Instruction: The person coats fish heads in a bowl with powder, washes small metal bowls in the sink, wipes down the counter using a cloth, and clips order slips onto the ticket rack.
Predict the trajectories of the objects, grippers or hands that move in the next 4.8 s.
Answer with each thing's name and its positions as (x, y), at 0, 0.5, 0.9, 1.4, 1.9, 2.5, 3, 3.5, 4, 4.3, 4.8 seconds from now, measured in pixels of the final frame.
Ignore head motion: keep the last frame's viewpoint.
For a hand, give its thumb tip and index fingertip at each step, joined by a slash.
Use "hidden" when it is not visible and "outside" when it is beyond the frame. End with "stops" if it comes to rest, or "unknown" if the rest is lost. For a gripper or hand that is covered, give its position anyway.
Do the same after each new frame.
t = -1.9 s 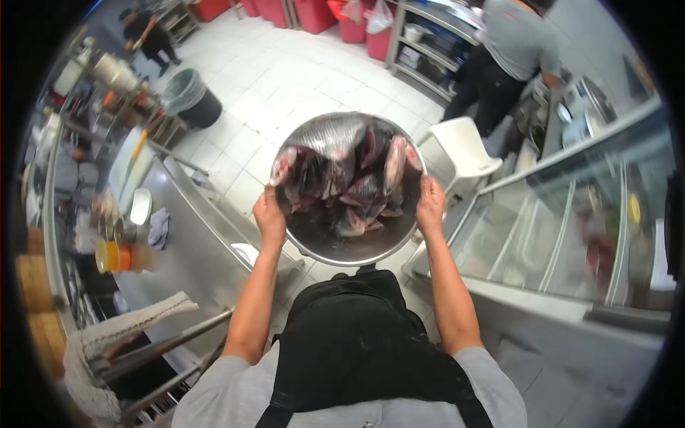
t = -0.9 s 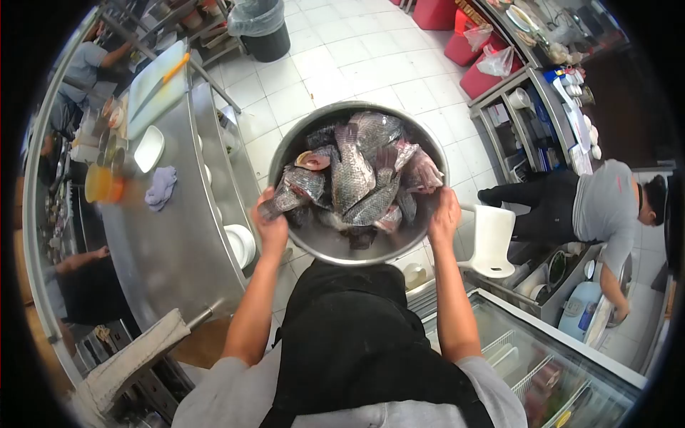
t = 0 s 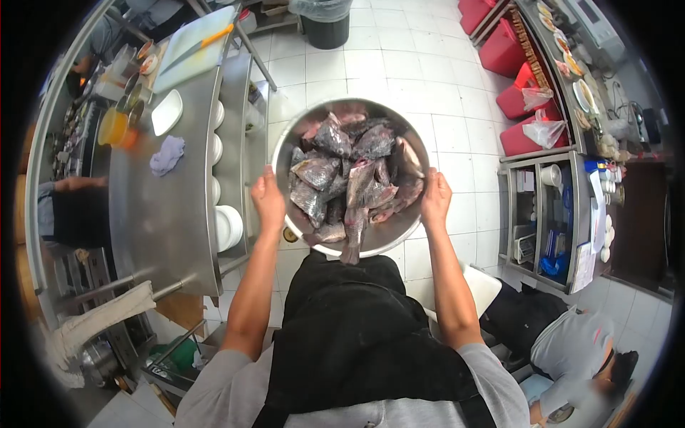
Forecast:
large steel bowl of fish pieces: (351, 178) (350, 172) (351, 173) (350, 170) (353, 172) (350, 167) (355, 170) (351, 161) (356, 159) (363, 142) (370, 120)
left hand: (266, 167)/(274, 187) (268, 161)/(276, 183) (276, 158)/(283, 176) (273, 162)/(279, 182) (276, 161)/(282, 182) (266, 159)/(277, 180) (277, 164)/(287, 181) (273, 157)/(282, 176) (277, 158)/(288, 176) (276, 158)/(286, 175) (282, 132)/(295, 149)
right hand: (433, 166)/(427, 183) (429, 159)/(424, 173) (423, 157)/(418, 173) (422, 155)/(416, 172) (426, 155)/(420, 171) (428, 149)/(422, 164) (428, 150)/(424, 167) (423, 138)/(418, 154) (424, 130)/(421, 146) (439, 120)/(430, 135) (448, 107)/(444, 125)

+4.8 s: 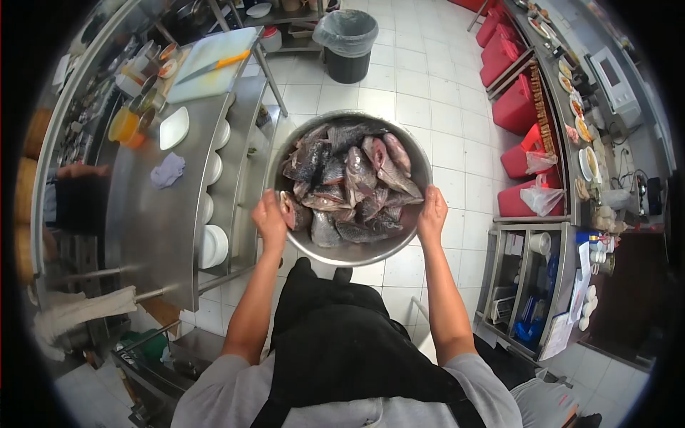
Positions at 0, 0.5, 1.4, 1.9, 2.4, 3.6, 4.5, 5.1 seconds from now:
large steel bowl of fish pieces: (352, 188) (363, 158) (394, 59) (431, 28) (435, 6) outside outside hidden
left hand: (270, 187)/(281, 202) (290, 144)/(299, 159) (340, 43)/(344, 57) (396, 20)/(393, 27) (407, 2)/(405, 3) outside outside outside
right hand: (431, 183)/(425, 199) (435, 160)/(428, 174) (442, 56)/(441, 67) (465, 35)/(471, 39) (463, 14)/(465, 14) outside outside outside

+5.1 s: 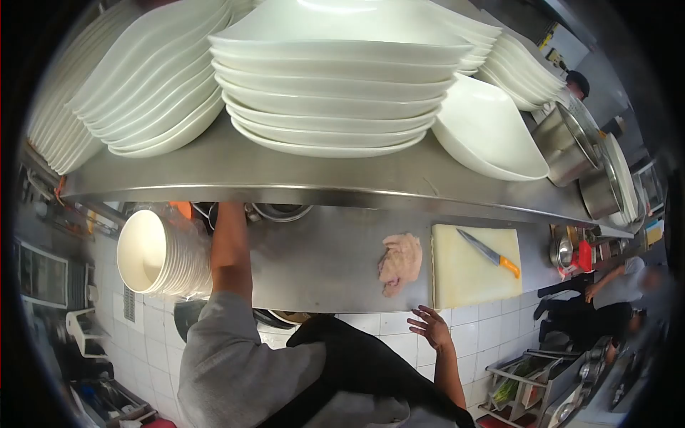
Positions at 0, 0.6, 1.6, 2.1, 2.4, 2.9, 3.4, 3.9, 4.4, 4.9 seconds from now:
pink cloth: (399, 263) (399, 263) (359, 302) (333, 340) (274, 368) (320, 356) (371, 291) (426, 209) (368, 297) (417, 203)
left hand: (236, 148)/(241, 146) (242, 163)/(249, 159) (320, 342)/(319, 334) (327, 340)/(344, 333) (271, 356)/(283, 344) (290, 357)/(316, 353) (289, 331)/(294, 326) (323, 335)/(325, 331) (266, 330)/(270, 328) (328, 336)/(328, 335)
right hand: (424, 311)/(420, 305) (421, 313)/(417, 310) (354, 299)/(350, 289) (338, 342)/(342, 325) (284, 366)/(279, 341) (326, 361)/(330, 339) (376, 290)/(374, 277) (412, 210)/(419, 202) (379, 301)/(377, 279) (420, 202)/(418, 193)

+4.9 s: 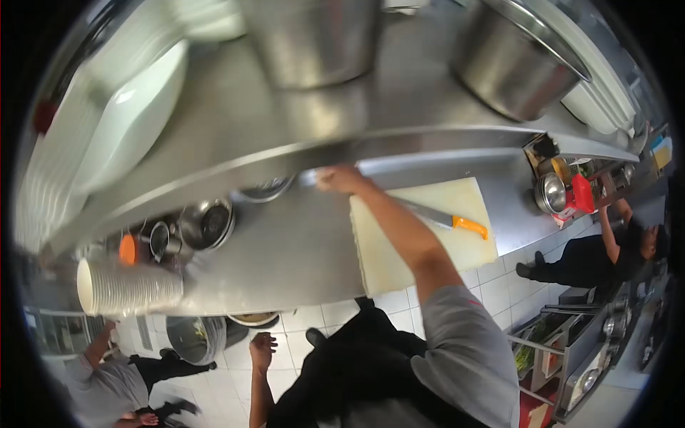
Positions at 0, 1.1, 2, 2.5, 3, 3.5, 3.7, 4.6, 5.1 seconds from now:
pink cloth: (323, 178) (525, 248) (425, 119) (433, 124) (334, 162) (448, 155) (410, 190) (273, 264) (246, 167)
steel strainer bowl: (265, 189) (265, 189) (265, 189) (265, 189) (265, 189) (265, 189) (252, 173) (311, 168) (311, 168)
stacked steel strainer bowls: (205, 223) (205, 223) (205, 223) (205, 223) (205, 223) (205, 223) (205, 223) (199, 222) (203, 311)
left hand: (267, 334)/(270, 333) (266, 334)/(269, 331) (279, 283)/(263, 277) (278, 283)/(261, 276) (280, 282)/(261, 277) (246, 221)/(252, 223) (248, 190)/(243, 198) (199, 244)/(204, 250) (210, 340)/(211, 336)
right hand: (327, 176)/(325, 166) (529, 243)/(530, 239) (428, 130)/(426, 122) (419, 125)/(420, 122) (348, 167)/(332, 166) (443, 153)/(437, 147) (422, 191)/(411, 179) (285, 288)/(274, 278) (237, 183)/(234, 170)

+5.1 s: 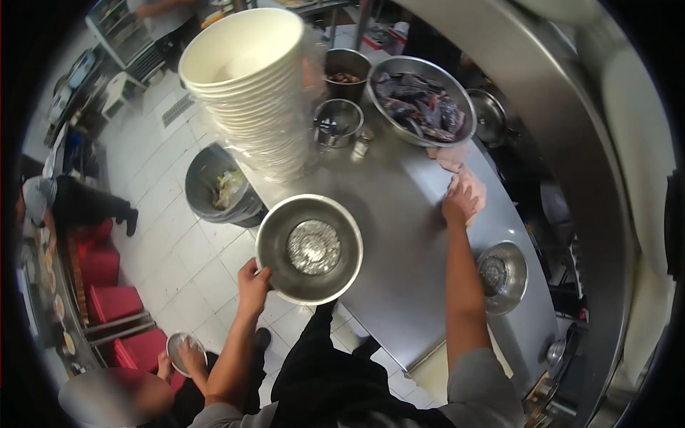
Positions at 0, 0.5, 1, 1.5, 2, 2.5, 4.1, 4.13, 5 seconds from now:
pink cloth: (467, 194) (324, 180) (390, 312) (413, 335) (440, 414) (540, 357) (484, 412) stops
stacked steel strainer bowls: (309, 249) (260, 268) (421, 228) (470, 230) (470, 230) (470, 230) hidden hidden hidden
small steel bowl: (555, 353) (555, 353) (555, 353) (555, 353) (555, 353) (555, 353) (555, 353) (555, 353) (546, 341)
left hand: (269, 265)/(272, 261) (227, 289)/(231, 285) (378, 219)/(378, 218) (424, 272)/(418, 262) (458, 425)/(458, 421) (527, 378)/(534, 367) (514, 404)/(521, 393) (519, 402)/(525, 388) (540, 336)/(545, 325)
right hand: (445, 189)/(456, 178) (308, 206)/(303, 188) (389, 344)/(383, 330) (427, 354)/(431, 344) outside outside outside outside outside

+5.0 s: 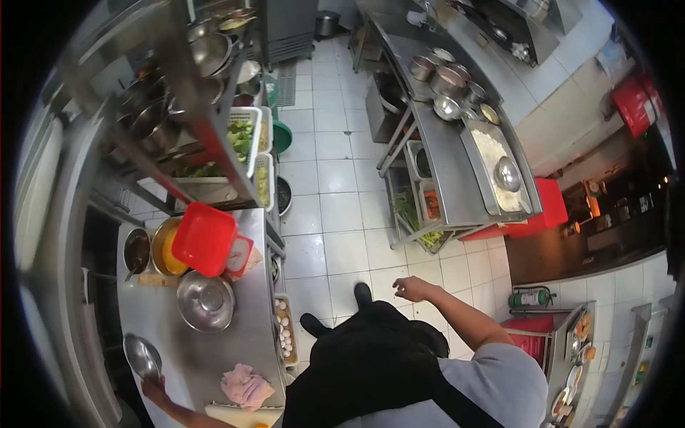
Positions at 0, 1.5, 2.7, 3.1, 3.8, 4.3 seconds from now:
small steel bowl: (142, 357) (434, 138) (387, 41) stops
medium steel bowl: (205, 301) (333, 81) (378, 45) (374, 36) (398, 48) (400, 44)
left hand: (151, 372)/(144, 370) (336, 54)/(335, 58) (376, 25)/(376, 24) (374, 19)/(373, 18) (400, 30)/(403, 33) (407, 26)/(411, 27)
right hand: (396, 292)/(395, 284) (437, 125)/(442, 125) (408, 40)/(415, 44) (423, 21)/(433, 28) (409, 35)/(405, 39) (408, 39)/(404, 40)

